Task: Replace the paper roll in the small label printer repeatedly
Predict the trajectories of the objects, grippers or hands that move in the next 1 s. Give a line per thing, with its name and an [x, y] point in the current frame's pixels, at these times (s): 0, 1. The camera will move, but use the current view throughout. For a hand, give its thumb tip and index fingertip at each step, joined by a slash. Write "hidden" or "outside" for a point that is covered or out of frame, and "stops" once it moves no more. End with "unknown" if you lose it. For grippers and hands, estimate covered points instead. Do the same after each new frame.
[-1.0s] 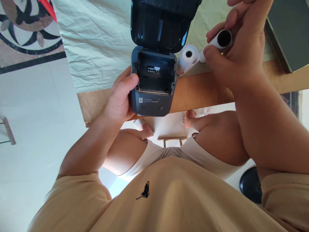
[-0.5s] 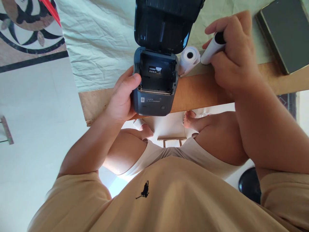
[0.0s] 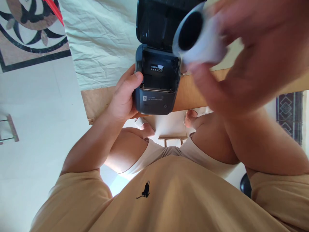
thin paper roll with wide black core: [199, 37] [161, 73]
right hand: [187, 63]/[189, 64] [166, 77]/[165, 71]

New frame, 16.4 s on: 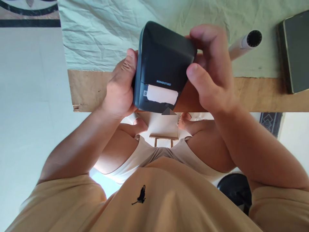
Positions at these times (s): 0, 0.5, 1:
left hand: [132, 37]/[149, 66] [129, 33]/[164, 54] [139, 53]/[162, 61]
right hand: [186, 72]/[184, 41] [172, 98]/[186, 33] [214, 34]/[211, 46]

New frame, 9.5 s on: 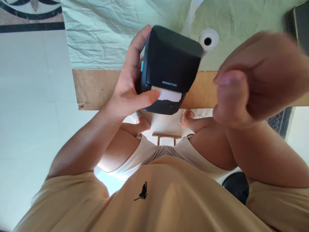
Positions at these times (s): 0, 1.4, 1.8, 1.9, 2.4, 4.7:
dark label printer with hinged lid: [170, 70] [167, 63] [168, 71] stops
left hand: [152, 101]/[147, 27] [152, 72]/[161, 53] [152, 76]/[161, 58] [153, 75]/[161, 57] [156, 72]/[163, 57] [161, 76]/[161, 59]
right hand: [219, 69]/[215, 94] [169, 81]/[196, 98] [267, 136]/[261, 117] [256, 138]/[252, 120] [216, 153]/[223, 140] unknown

